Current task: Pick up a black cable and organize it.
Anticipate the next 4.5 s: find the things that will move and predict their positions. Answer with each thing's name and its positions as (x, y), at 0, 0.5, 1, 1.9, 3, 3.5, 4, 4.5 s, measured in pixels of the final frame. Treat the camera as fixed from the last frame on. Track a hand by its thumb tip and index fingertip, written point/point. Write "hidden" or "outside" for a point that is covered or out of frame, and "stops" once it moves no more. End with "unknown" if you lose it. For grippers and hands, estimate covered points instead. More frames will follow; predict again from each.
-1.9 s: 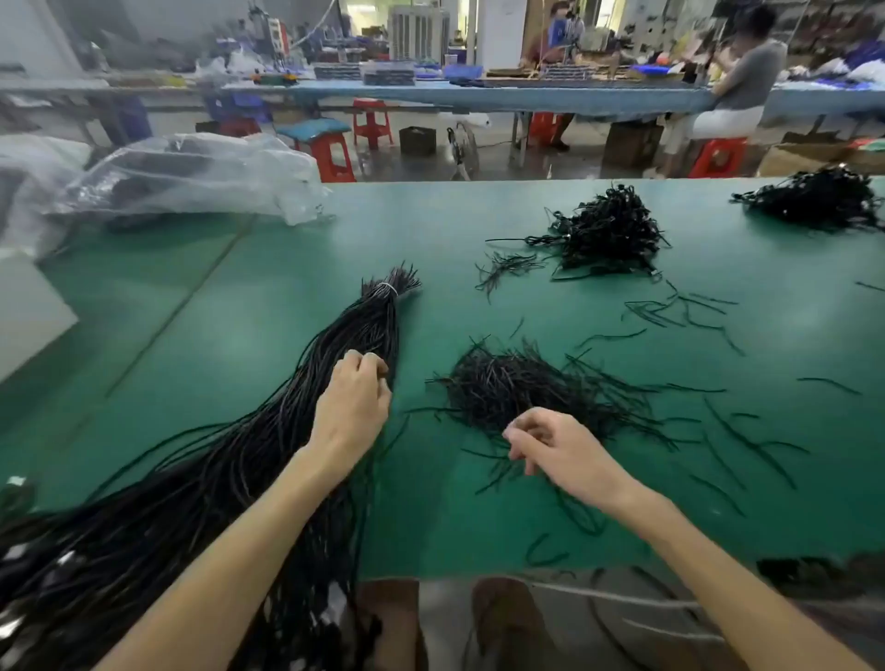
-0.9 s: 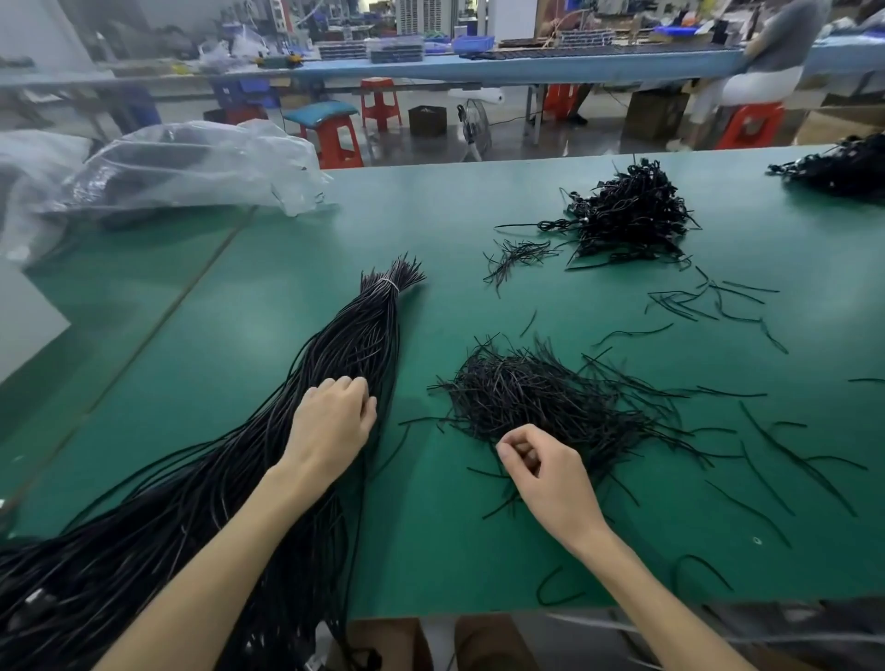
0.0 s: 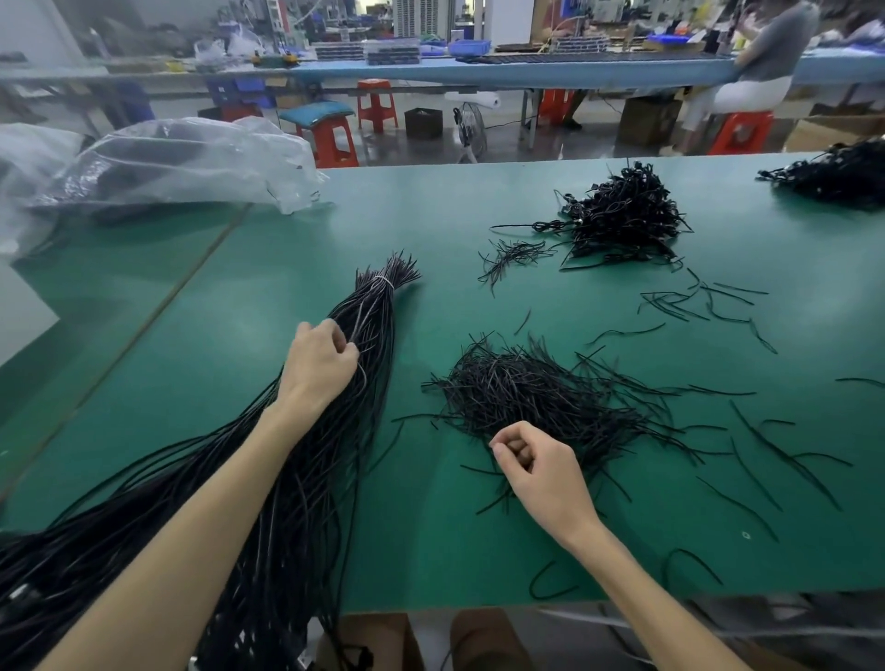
black USB cable: (355, 357) (468, 470) (496, 440) (589, 332) (495, 433) (477, 405) (458, 436) (489, 490)
left hand: (347, 345)/(341, 352) (477, 482)/(458, 479) (483, 445)/(461, 465) (495, 364)/(496, 397) (483, 432)/(487, 442) (419, 393)/(442, 388) (412, 373)/(436, 392) (500, 510)/(494, 534)
right hand: (495, 447)/(494, 453) (490, 446)/(492, 435) (529, 434)/(513, 447) (562, 411)/(540, 431) (519, 444)/(497, 420) (546, 437)/(517, 413) (532, 472)/(512, 449) (516, 472)/(538, 481)

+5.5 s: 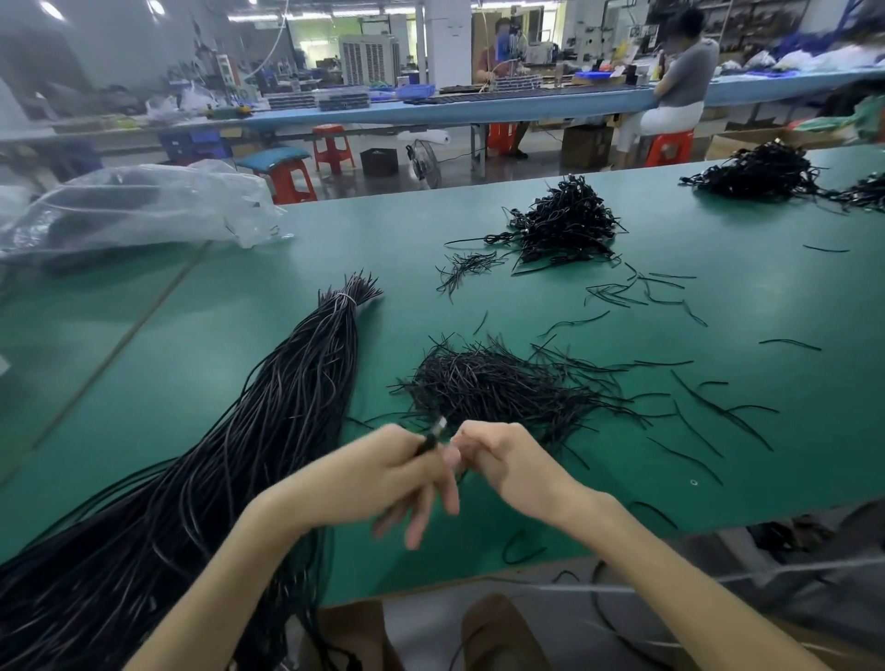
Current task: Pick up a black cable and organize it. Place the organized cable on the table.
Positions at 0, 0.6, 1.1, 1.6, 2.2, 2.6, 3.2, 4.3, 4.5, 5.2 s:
black USB cable: (434, 440) (412, 424) (415, 448) (378, 408) (387, 424) (406, 436) (418, 450) (424, 462) (412, 425) (402, 411)
left hand: (460, 449)/(450, 504) (412, 378)/(470, 387) (438, 453)/(423, 484) (369, 358)/(394, 377) (394, 386)/(411, 416) (415, 399)/(435, 438) (408, 453)/(396, 444) (422, 447)/(416, 485) (403, 426)/(396, 459) (397, 418)/(399, 453)
right hand: (460, 442)/(464, 471) (425, 438)/(436, 485) (426, 413)/(443, 453) (414, 416)/(419, 456) (384, 452)/(400, 402) (403, 450)/(399, 427) (436, 459)/(424, 459) (464, 456)/(433, 455) (435, 413)/(440, 370) (489, 373)/(487, 380)

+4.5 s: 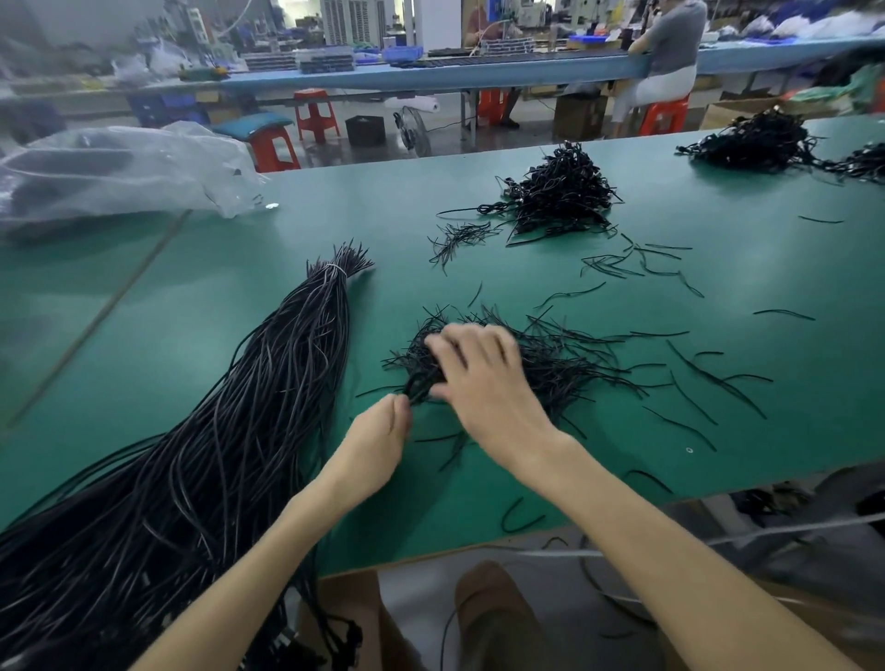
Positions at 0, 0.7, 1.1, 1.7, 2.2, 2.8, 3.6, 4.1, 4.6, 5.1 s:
black USB cable: (411, 397) (400, 383) (407, 386) (408, 388) (413, 391) (410, 392) (432, 409) (429, 411) (423, 419) (420, 409)
black twist tie: hidden hidden hidden (499, 356) (458, 391) (423, 420) (416, 420) (415, 427) (410, 437) (415, 422)
left hand: (401, 398)/(395, 431) (395, 390)/(398, 425) (399, 392)/(404, 426) (401, 394)/(406, 427) (405, 392)/(411, 427) (402, 387)/(409, 425) (415, 408)/(411, 445) (408, 395)/(408, 445) (404, 408)/(399, 452) (402, 390)/(404, 437)
right hand: (434, 385)/(439, 341) (488, 344)/(485, 351) (508, 349)/(508, 354) (496, 356)/(502, 363) (464, 388)/(465, 398) (429, 424)/(438, 433) (409, 429)/(401, 397) (413, 432)/(417, 411) (408, 439)/(412, 438) (422, 421)/(424, 444)

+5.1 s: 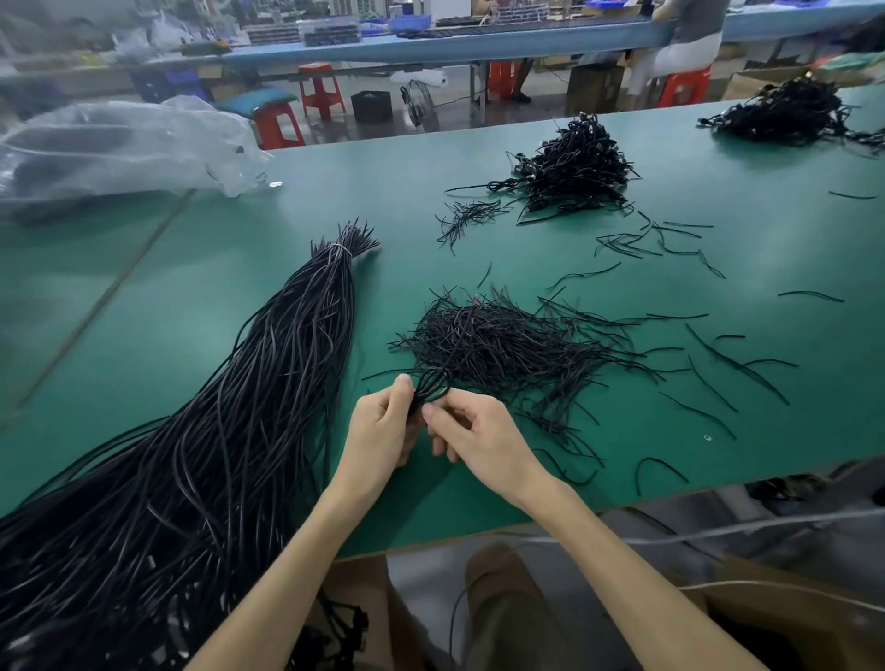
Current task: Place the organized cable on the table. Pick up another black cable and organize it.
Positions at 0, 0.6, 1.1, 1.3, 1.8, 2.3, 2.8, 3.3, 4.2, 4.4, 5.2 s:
black USB cable: (426, 394) (428, 383) (413, 387) (412, 385) (390, 422) (412, 380) (397, 398) (415, 367) (613, 318) (636, 321) (636, 321)
black twist tie: (420, 408) (426, 391) (429, 377) (426, 379) (401, 407) (416, 374) (410, 388) (410, 372) hidden hidden hidden
pile of black twist ties: (502, 343) (502, 343) (502, 343) (502, 343) (502, 343) (502, 343) (502, 343) (502, 343) (498, 344) (487, 341) (512, 328)
left hand: (407, 375)/(409, 424) (422, 397)/(417, 391) (400, 371)/(422, 372) (399, 408)/(420, 369) (415, 385)/(395, 428) (402, 389)/(404, 344) (402, 368)/(383, 409) (400, 372)/(411, 380) (444, 362)/(431, 337) (439, 368)/(429, 348) (311, 346)/(289, 339)
right hand: (427, 406)/(429, 431) (434, 391)/(425, 395) (437, 377)/(445, 393) (436, 375)/(442, 386) (422, 401)/(419, 410) (424, 367)/(425, 393) (419, 385)/(425, 397) (402, 375)/(414, 371) (571, 344)/(582, 312) (511, 368)/(519, 343) (520, 366)/(521, 351)

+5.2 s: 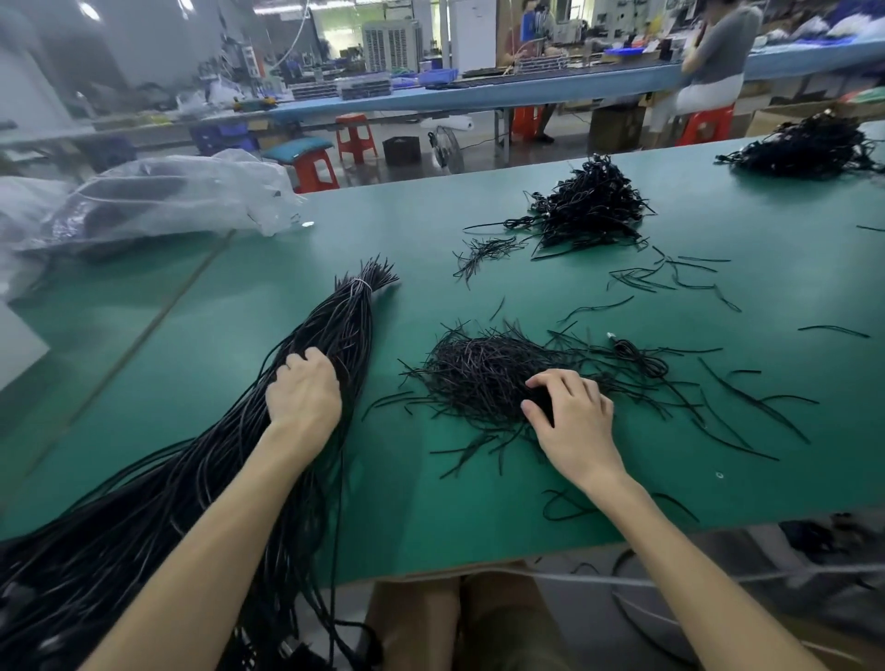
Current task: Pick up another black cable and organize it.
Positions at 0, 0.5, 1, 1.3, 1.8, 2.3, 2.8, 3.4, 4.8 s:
black USB cable: (329, 376) (505, 424) (495, 405) (402, 396) (493, 262) (497, 389) (468, 408) (448, 399) (416, 423)
left hand: (329, 375)/(309, 369) (486, 433)/(473, 446) (483, 407)/(460, 437) (354, 424)/(338, 457) (438, 335)/(460, 358) (474, 387)/(489, 376) (450, 347)/(461, 377) (451, 407)/(459, 430) (385, 334)/(412, 377)
right hand: (528, 399)/(530, 384) (525, 399)/(529, 380) (539, 402)/(514, 394) (568, 330)/(543, 329) (524, 356)/(556, 306) (514, 385)/(511, 393) (475, 425)/(495, 445) (462, 380)/(459, 419) (446, 441)/(452, 474)

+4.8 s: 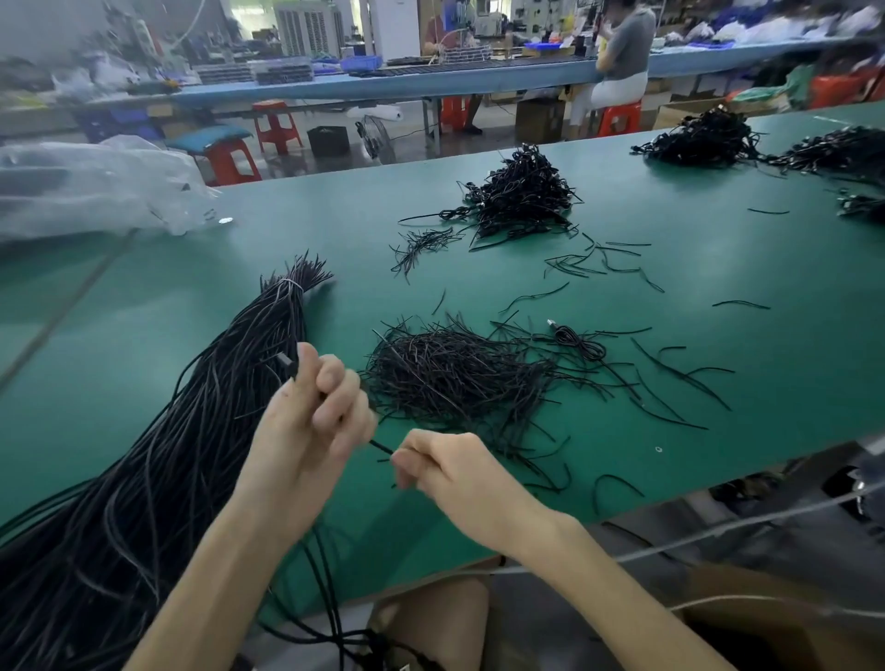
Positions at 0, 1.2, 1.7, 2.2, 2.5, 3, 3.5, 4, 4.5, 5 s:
black USB cable: (362, 437) (349, 430) (362, 426) (396, 451) (369, 462) (376, 477) (378, 487) (391, 501) (389, 478) (381, 498)
left hand: (319, 343)/(354, 388) (377, 440)/(386, 445) (352, 374)/(367, 412) (396, 421)/(397, 466) (386, 470)/(386, 493) (359, 470)/(347, 502) (391, 497)/(374, 473) (408, 499)/(394, 493) (388, 469)/(367, 498) (397, 465)/(373, 514)
right hand: (397, 452)/(407, 486) (396, 407)/(398, 424) (386, 439)/(383, 465) (368, 496)/(390, 465) (357, 508)/(374, 477) (343, 519)/(376, 487) (403, 499)/(399, 493) (442, 515)/(404, 491) (432, 498)/(396, 473) (439, 467)/(412, 479)

